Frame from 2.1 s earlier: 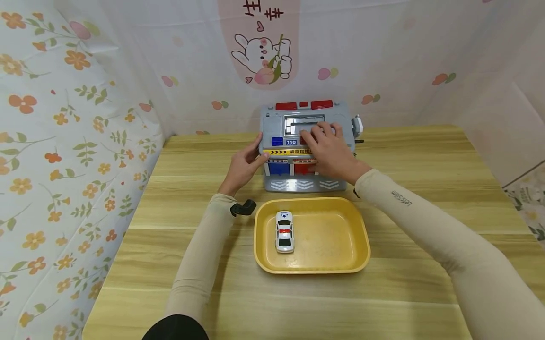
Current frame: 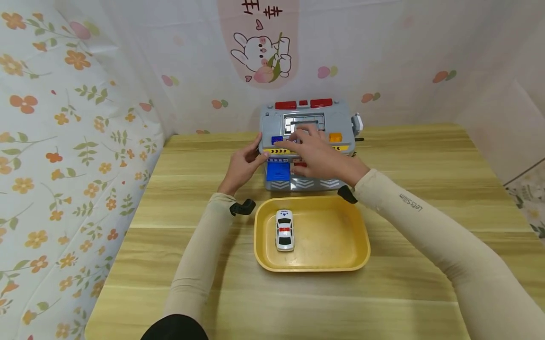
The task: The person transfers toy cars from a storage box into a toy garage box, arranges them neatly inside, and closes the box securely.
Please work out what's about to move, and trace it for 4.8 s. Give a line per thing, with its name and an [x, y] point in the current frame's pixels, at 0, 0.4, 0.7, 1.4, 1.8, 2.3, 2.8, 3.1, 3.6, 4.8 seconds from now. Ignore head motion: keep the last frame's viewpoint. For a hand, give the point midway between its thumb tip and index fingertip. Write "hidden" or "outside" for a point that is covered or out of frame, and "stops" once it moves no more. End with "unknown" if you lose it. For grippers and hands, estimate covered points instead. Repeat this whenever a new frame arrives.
white toy police car: [284, 230] [284, 230] [284, 230] [284, 230] [284, 230] [283, 229] [285, 222] [290, 215] [291, 200] [291, 192]
right hand: [285, 159] [280, 173] [278, 192] [281, 230] [283, 243] [287, 248] [290, 240] [294, 233] [293, 215] [294, 203]

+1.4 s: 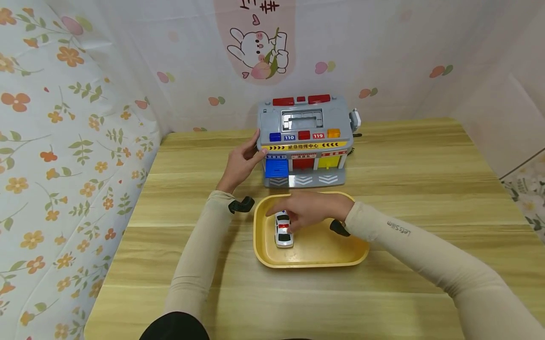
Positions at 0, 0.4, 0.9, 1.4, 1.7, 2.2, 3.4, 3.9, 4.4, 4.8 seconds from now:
white toy police car: [284, 228] [283, 227] [282, 226] [284, 218] [289, 212] [290, 196] [290, 189] [291, 184] [284, 184] [278, 180]
right hand: [280, 226] [283, 240] [286, 245] [290, 237] [294, 230] [292, 212] [293, 200] [294, 191] [288, 188] [284, 180]

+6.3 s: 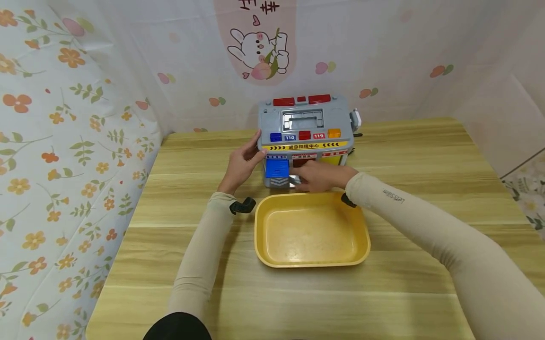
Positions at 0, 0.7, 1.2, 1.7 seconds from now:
right hand: [294, 185] [292, 165] [274, 155] [273, 154]

